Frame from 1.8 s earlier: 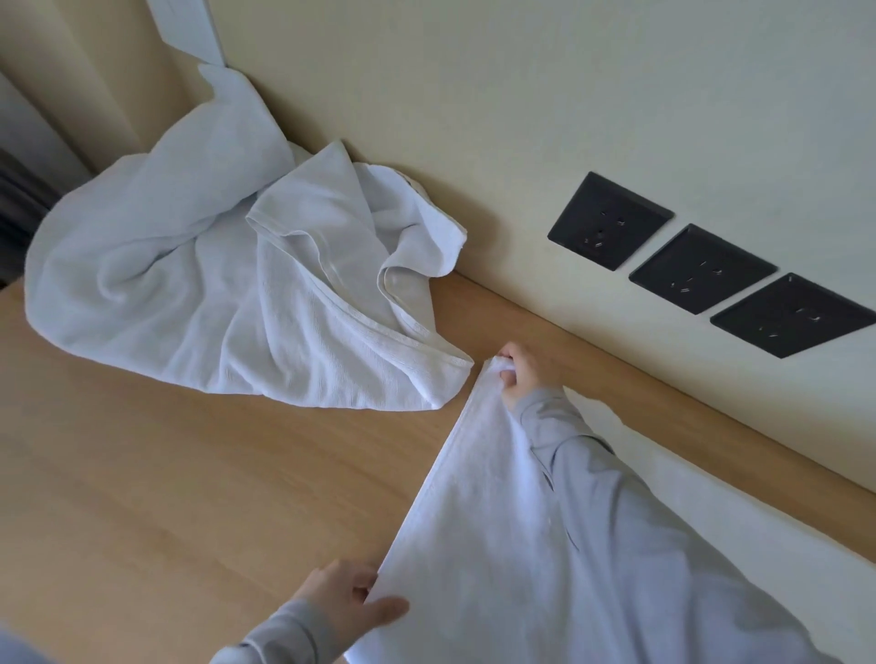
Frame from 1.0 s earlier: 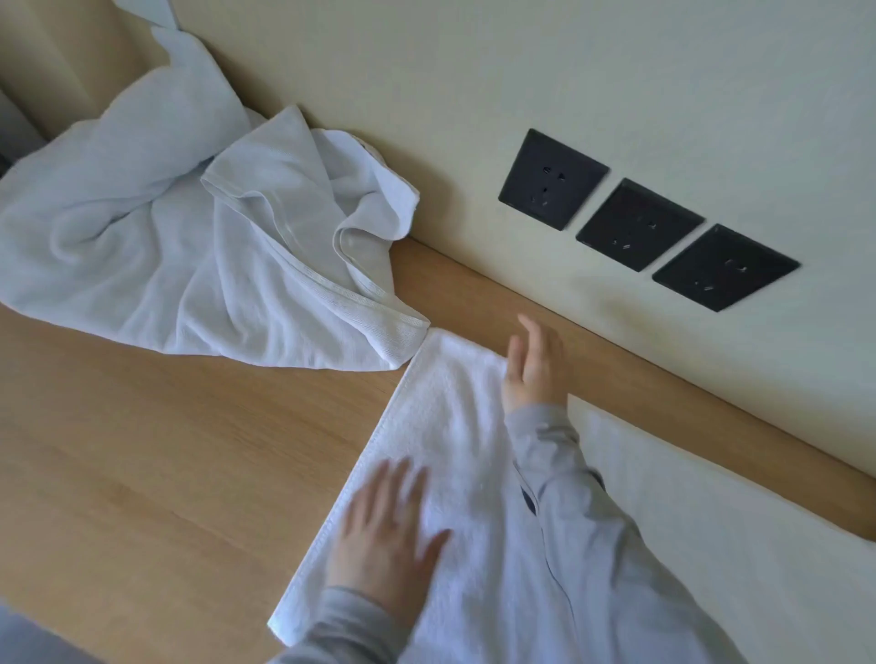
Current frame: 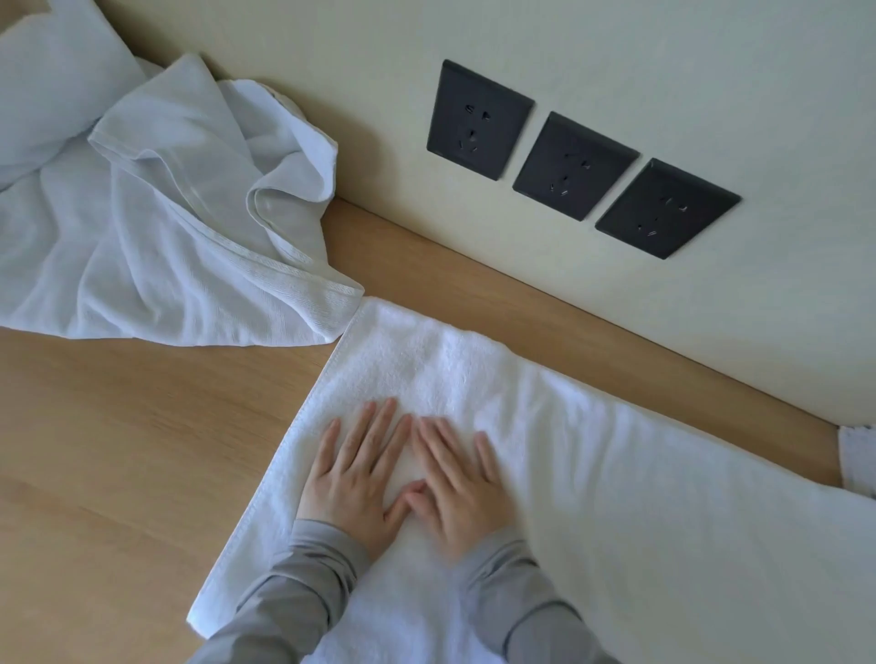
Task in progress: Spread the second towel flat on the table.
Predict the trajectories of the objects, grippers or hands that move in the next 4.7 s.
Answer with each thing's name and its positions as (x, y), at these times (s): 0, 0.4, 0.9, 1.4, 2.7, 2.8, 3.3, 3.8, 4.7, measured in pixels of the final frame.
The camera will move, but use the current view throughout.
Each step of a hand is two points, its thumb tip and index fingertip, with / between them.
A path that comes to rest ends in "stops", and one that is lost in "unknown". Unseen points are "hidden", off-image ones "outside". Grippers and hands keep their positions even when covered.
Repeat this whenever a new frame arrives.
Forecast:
white towel with embossed lettering: (582, 541) (583, 555) (545, 549) (580, 592) (570, 555) (573, 551) (576, 547) (578, 552) (581, 557)
left hand: (413, 477)/(400, 421) (384, 475)/(369, 425) (340, 486)/(321, 435) (339, 475)/(318, 438) (461, 474)/(421, 423) (471, 448)/(430, 407) (488, 387)/(470, 336) (485, 387)/(469, 336) (512, 521)/(495, 462)
right hand: (410, 486)/(414, 433) (515, 421)/(536, 383) (445, 342)/(463, 304) (488, 415)/(511, 374) (689, 441)/(692, 441) (691, 441)/(694, 444) (705, 427)/(712, 440) (626, 488)/(638, 442) (650, 622)/(674, 586)

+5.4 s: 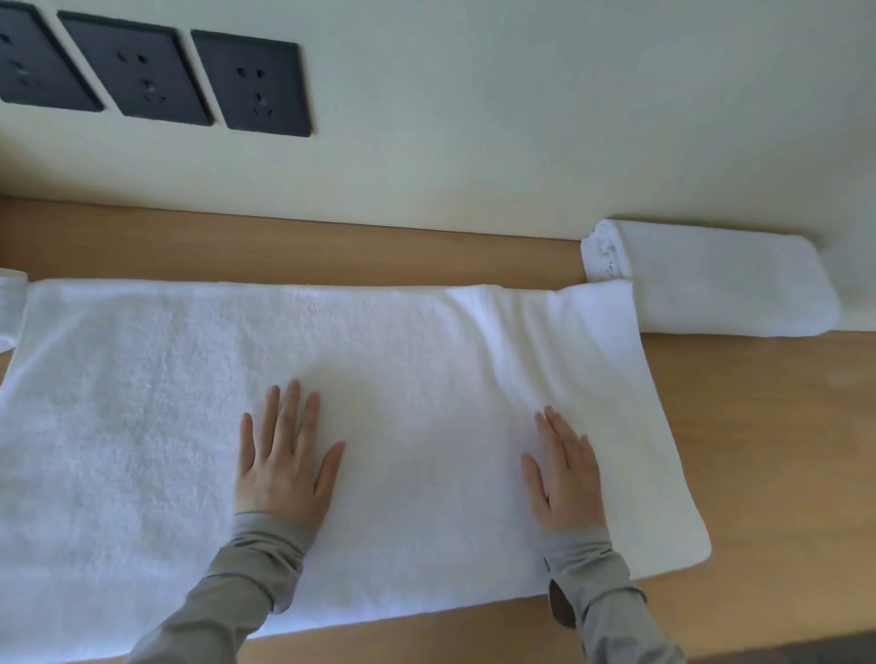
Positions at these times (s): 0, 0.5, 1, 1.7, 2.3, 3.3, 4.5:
white towel with embossed lettering: (335, 438) (329, 433) (311, 440) (316, 431) (313, 430) (337, 448) (326, 452)
left hand: (340, 437)/(310, 399) (455, 395)/(426, 358) (435, 421)/(410, 379) stops
right hand: (528, 441)/(537, 418) (619, 339)/(643, 335) (615, 384)/(628, 388) (640, 321)/(653, 323) (490, 439)/(490, 395) (671, 542)/(689, 531) (520, 414)/(526, 370)

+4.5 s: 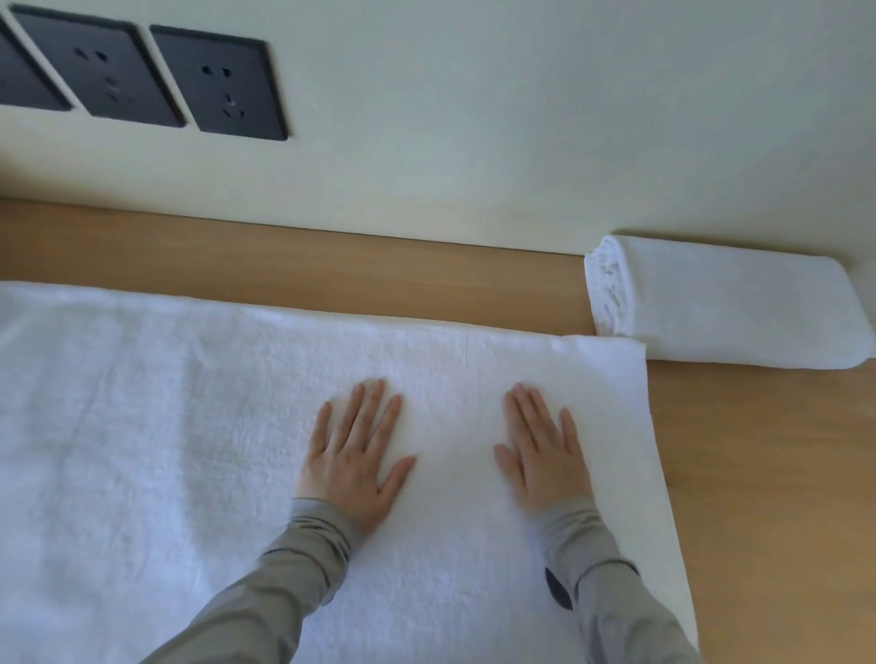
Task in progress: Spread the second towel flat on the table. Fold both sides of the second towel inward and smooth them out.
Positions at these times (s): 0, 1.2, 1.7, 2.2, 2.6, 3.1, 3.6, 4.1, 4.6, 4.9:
white towel with embossed lettering: (287, 479) (361, 478) (370, 497) (380, 520) (401, 524) (352, 575) (45, 535) (71, 491) (47, 479) (40, 486)
left hand: (407, 449)/(389, 397) (412, 446)/(373, 406) (562, 639)/outside (615, 598)/(615, 621) (635, 642)/(595, 656) outside outside outside outside outside
right hand: (502, 446)/(513, 395) (612, 372)/(621, 367) unknown

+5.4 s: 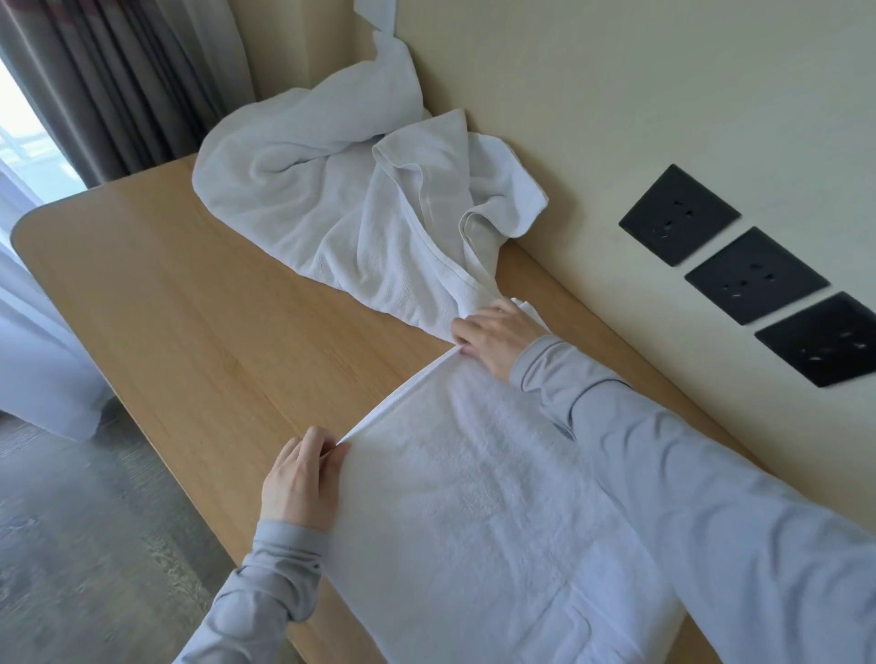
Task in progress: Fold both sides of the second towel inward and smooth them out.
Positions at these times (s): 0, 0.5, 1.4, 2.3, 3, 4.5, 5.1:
white towel with embossed lettering: (500, 507) (516, 495) (507, 513) (518, 525) (499, 522) (643, 649) (628, 644)
left hand: (338, 445)/(329, 460) (334, 445)/(327, 456) (439, 481)/(424, 428) (438, 482)/(424, 430) (396, 561)/(345, 588) (589, 549)/(563, 468) (619, 485)/(596, 415)
right hand: (461, 341)/(466, 344) (402, 485)/(376, 445) (628, 450)/(641, 413) (455, 627)/(466, 541) (604, 398)/(618, 394) outside/(788, 640) (766, 655)/(811, 626)

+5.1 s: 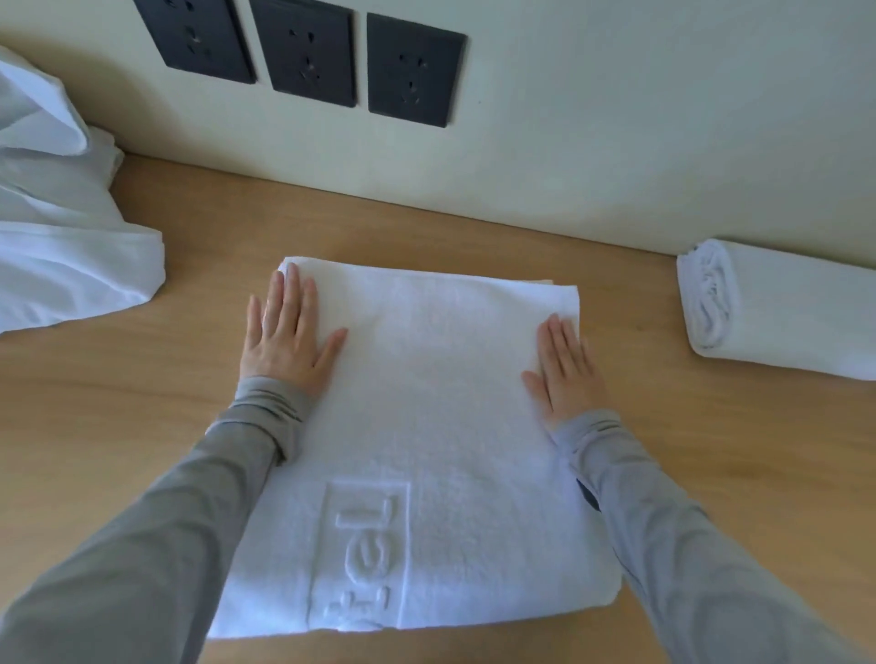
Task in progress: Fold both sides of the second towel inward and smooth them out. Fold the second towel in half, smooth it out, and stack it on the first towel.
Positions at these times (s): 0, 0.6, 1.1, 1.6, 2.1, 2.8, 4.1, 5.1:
white towel with embossed lettering: (427, 438) (424, 448) (422, 446) (436, 431) (425, 364) (406, 352) (425, 356) (426, 359)
left hand: (341, 329)/(301, 281) (339, 531)/(318, 458) outside/(304, 517) (185, 478)/(238, 401) (248, 265)/(250, 307) (423, 298)/(401, 257) (348, 317)/(326, 258) (264, 451)/(304, 337)
right hand: (529, 365)/(548, 322) (537, 529)/(557, 471) (555, 654)/(519, 530) (642, 504)/(614, 428) (557, 278)/(575, 284) (548, 276)/(565, 299) (512, 340)/(543, 288) (523, 435)/(520, 352)

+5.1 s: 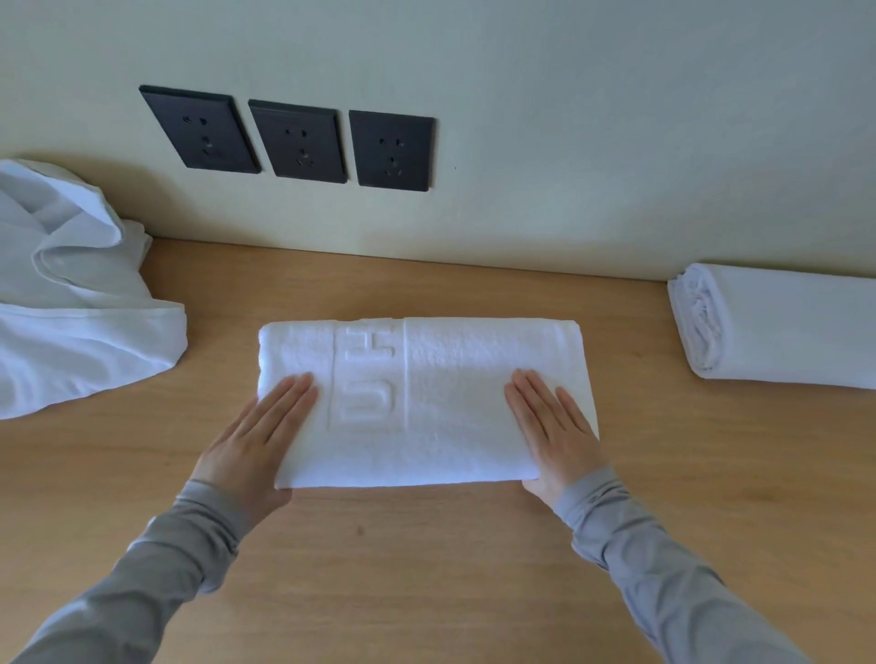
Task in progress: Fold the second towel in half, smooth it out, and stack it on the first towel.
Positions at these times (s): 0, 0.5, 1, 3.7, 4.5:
white towel with embossed lettering: (424, 401) (422, 402) (423, 402) outside (873, 304)
left hand: (277, 501)/(309, 390) (275, 486)/(314, 387) (419, 363)/(400, 306) outside/(859, 259) (782, 282)/(697, 319)
right hand: (527, 469)/(513, 388) (562, 469)/(548, 398) (459, 348)/(458, 301) outside outside

